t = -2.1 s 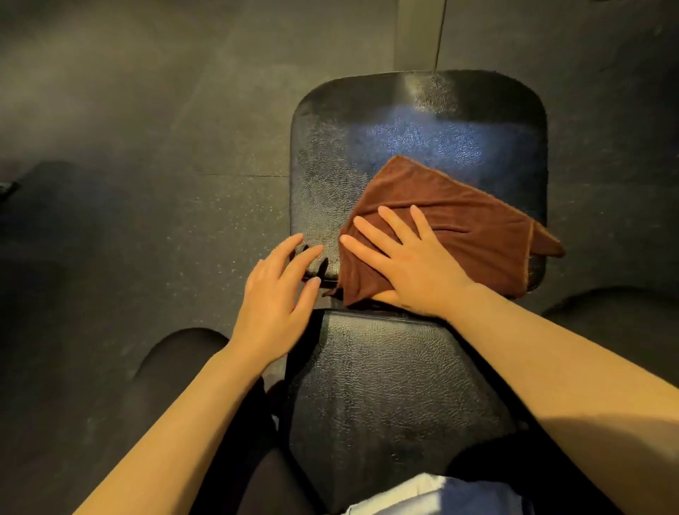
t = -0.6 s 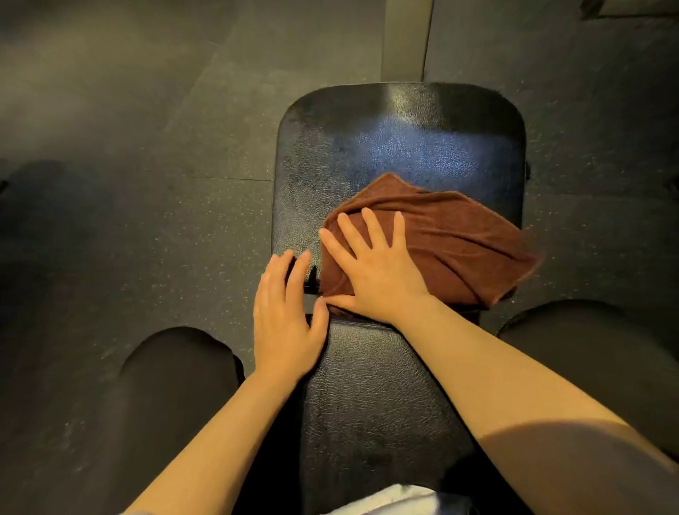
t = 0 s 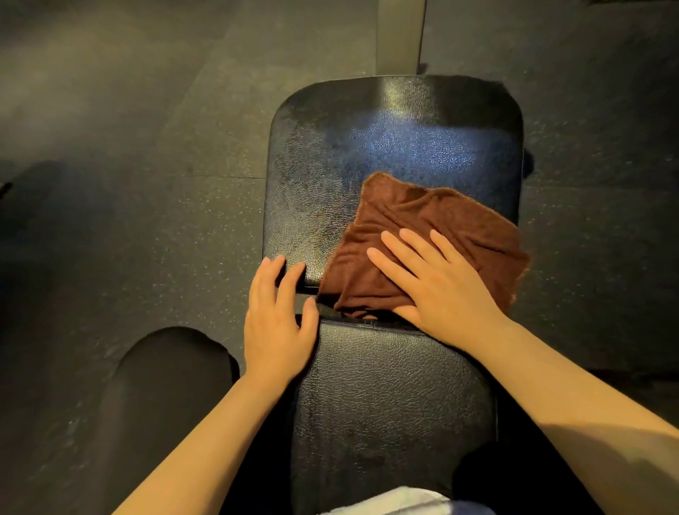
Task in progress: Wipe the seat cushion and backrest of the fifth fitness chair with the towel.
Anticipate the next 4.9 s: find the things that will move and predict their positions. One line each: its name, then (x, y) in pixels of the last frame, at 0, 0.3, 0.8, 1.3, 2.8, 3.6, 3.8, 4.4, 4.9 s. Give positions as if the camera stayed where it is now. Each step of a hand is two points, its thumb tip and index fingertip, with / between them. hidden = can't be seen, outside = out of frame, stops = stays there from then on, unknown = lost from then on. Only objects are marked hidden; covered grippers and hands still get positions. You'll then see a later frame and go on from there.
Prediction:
brown towel: (426, 248) (421, 247) (411, 248) (398, 246) (320, 196) (294, 207) (307, 208) (317, 143) (287, 171)
left hand: (308, 296)/(298, 266) (307, 299)/(296, 266) (318, 284)/(296, 231) (237, 206)/(244, 187) (201, 209)/(209, 184) (199, 187)/(209, 169) (196, 201)/(210, 183) (203, 171)/(216, 146) (224, 191)/(232, 163)
right hand: (389, 302)/(376, 252) (351, 310)/(337, 242) (321, 294)/(306, 229) (309, 302)/(316, 241) (273, 174)/(300, 124) (258, 219)/(273, 166) (264, 194)/(274, 146) (272, 124)/(292, 88) (233, 182)/(255, 149)

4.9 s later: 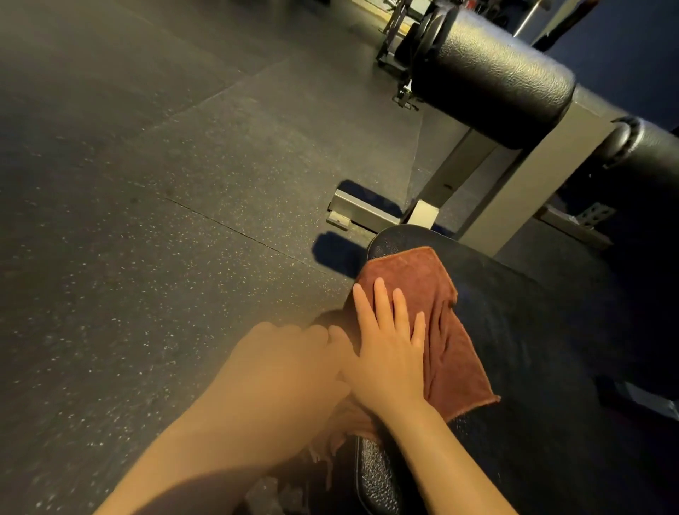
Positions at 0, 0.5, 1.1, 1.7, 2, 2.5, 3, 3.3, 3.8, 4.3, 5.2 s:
brown towel: (412, 345) (404, 299) (470, 301) (431, 327) (423, 408) (433, 372) (485, 314) (512, 331) (529, 384) (465, 431) (419, 305)
left hand: (362, 368)/(366, 319) (377, 360)/(385, 317) (372, 373)/(361, 357) (358, 368)/(349, 345) (379, 370)/(364, 346) (418, 401)/(398, 376) (435, 376)/(425, 342) (444, 374)/(433, 344) (433, 396)/(421, 360) (396, 418)/(378, 375) (404, 387)/(390, 374)
right hand: (341, 330)/(355, 280) (382, 247)/(394, 225) (469, 265)/(491, 261) (349, 317)/(362, 267) (349, 414)/(367, 360) (411, 317)/(416, 278) (482, 267)/(492, 251) (519, 290)/(528, 277) (490, 344)/(503, 327) (394, 390)/(398, 363) (393, 247)/(409, 226)

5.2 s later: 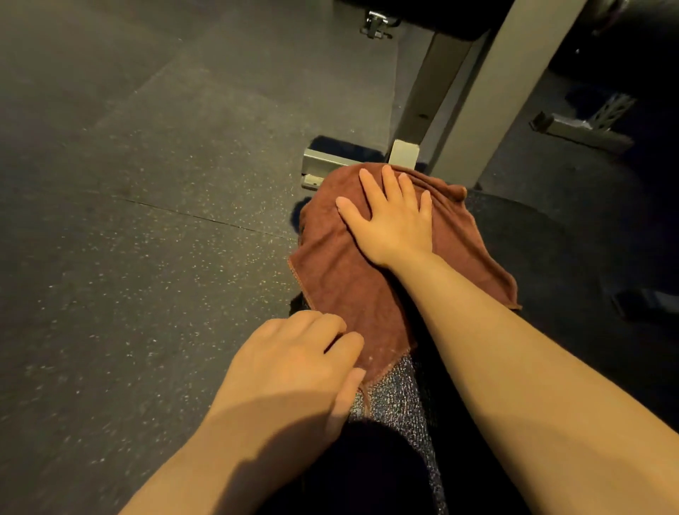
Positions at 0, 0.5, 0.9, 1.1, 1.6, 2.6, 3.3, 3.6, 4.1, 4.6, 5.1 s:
brown towel: (390, 260) (523, 290) (518, 365) (490, 424) (392, 353) (545, 334) (411, 416) (458, 442) (554, 457) (418, 438) (538, 425)
left hand: (354, 369)/(345, 352) (390, 388)/(396, 343) (392, 390)/(399, 330) (345, 371)/(351, 326) (293, 390)/(304, 381) (344, 357)/(328, 309) (287, 349)/(297, 330) (338, 401)/(336, 356) (347, 402)/(356, 369) (319, 404)/(342, 370) (383, 458)/(376, 404)
right hand: (343, 198)/(364, 168) (517, 252)/(539, 232) (458, 351)/(468, 309) (396, 414)/(410, 371) (330, 278)/(338, 232) (555, 317)/(576, 294) (363, 445)/(367, 383) (464, 441)/(461, 381) (481, 492)/(486, 422) (343, 445)/(351, 344) (497, 447)/(514, 353)

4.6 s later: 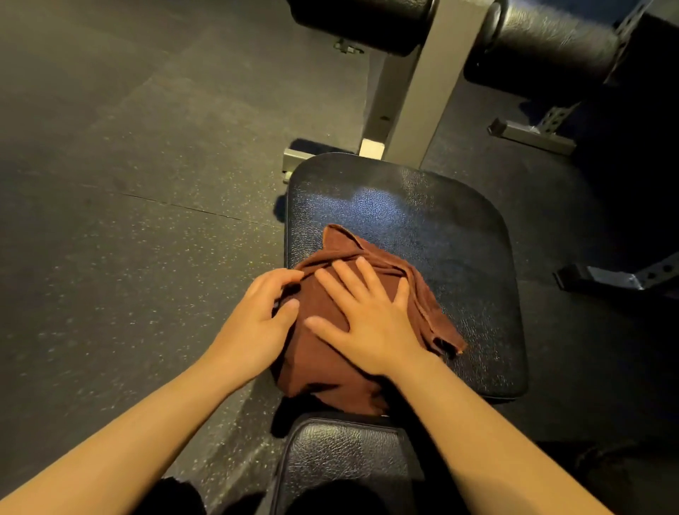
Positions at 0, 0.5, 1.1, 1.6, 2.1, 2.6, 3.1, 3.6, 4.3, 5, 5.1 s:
brown towel: (363, 321) (445, 313) (441, 332) (421, 378) (432, 462) (386, 450) (408, 463) (451, 471) (407, 462) (407, 469) (408, 469)
left hand: (294, 299)/(308, 273) (336, 324)/(335, 304) (406, 395)/(383, 349) (323, 396)/(334, 372) (401, 498)/(381, 451) (371, 437)/(352, 408) (407, 485)/(404, 425) (457, 499)/(458, 442) (385, 486)/(371, 420) (399, 443)/(375, 413) (401, 445)/(375, 414)
right hand: (310, 321)/(317, 267) (413, 320)/(435, 275) (469, 362)/(459, 331) (476, 451)/(481, 433) (454, 477)/(451, 448) (392, 449)/(387, 408) (445, 455)/(439, 419) (484, 486)/(480, 431) (396, 465)/(388, 408) (429, 478)/(423, 422) (429, 472)/(426, 420)

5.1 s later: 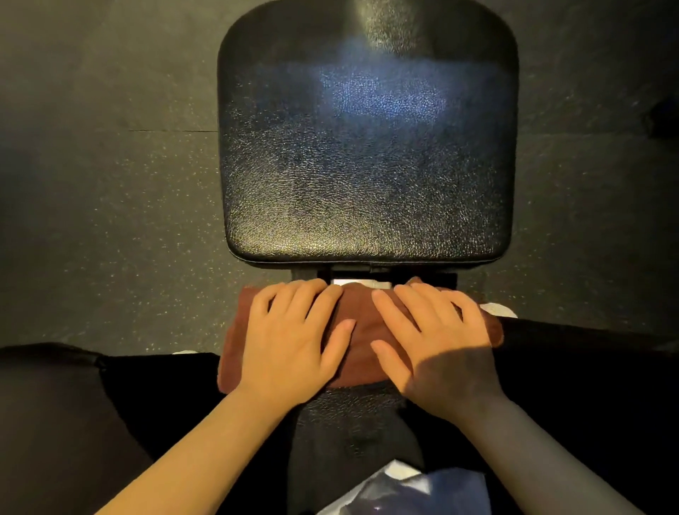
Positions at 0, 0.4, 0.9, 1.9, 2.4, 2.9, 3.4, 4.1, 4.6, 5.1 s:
brown towel: (359, 334) (359, 326) (364, 321) (361, 334) (343, 355) (334, 403) (311, 377) (401, 364) (429, 433) (425, 432)
left hand: (347, 313)/(331, 291) (361, 310)/(340, 283) (343, 311)/(331, 289) (342, 314)/(334, 285) (330, 387)/(336, 332) (197, 450)/(211, 410) (158, 476)/(176, 433) (281, 469)/(280, 411) (310, 457)/(308, 402) (317, 461)/(304, 398)
right hand: (379, 336)/(384, 291) (378, 336)/(384, 288) (355, 335)/(350, 297) (358, 382)/(354, 318) (358, 448)/(353, 414) (241, 403)/(264, 339) (228, 404)/(236, 335) (348, 343)/(392, 287) (403, 441)/(453, 403) (404, 439)/(454, 396)

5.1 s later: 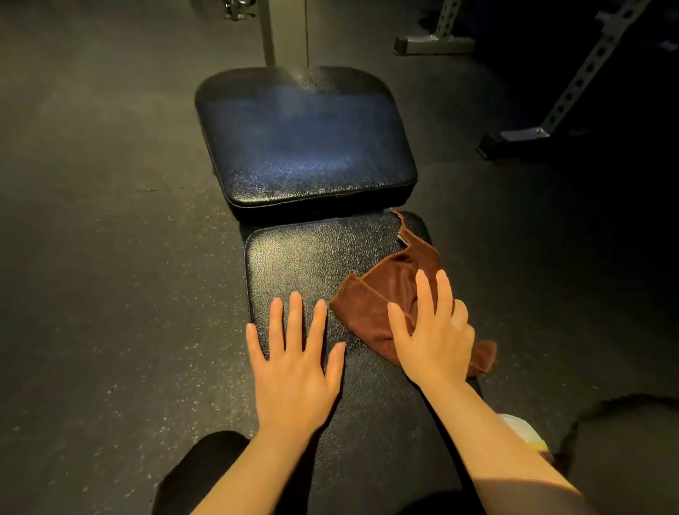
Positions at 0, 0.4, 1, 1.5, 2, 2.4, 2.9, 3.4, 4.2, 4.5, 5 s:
brown towel: (405, 303) (398, 266) (432, 376) (432, 378) (431, 396) (434, 462) (418, 372) (379, 388) (370, 386) (356, 387) (375, 457)
left hand: (334, 341)/(313, 302) (336, 345)/(316, 304) (340, 355)/(326, 308) (343, 357)/(331, 315) (345, 357)/(332, 314) (332, 399)/(315, 354) (320, 393)/(307, 339) (241, 455)/(234, 398) (234, 459)/(227, 423) (234, 503)/(228, 454) (315, 466)/(314, 426)
right hand: (392, 300)/(416, 280) (384, 246)/(417, 222) (428, 367)/(469, 346) (427, 368)/(468, 347) (405, 397)/(434, 355) (396, 484)/(404, 419) (339, 372)/(346, 306) (255, 437)/(254, 374) (256, 451)/(256, 387) (261, 434)/(271, 372) outside/(295, 483)

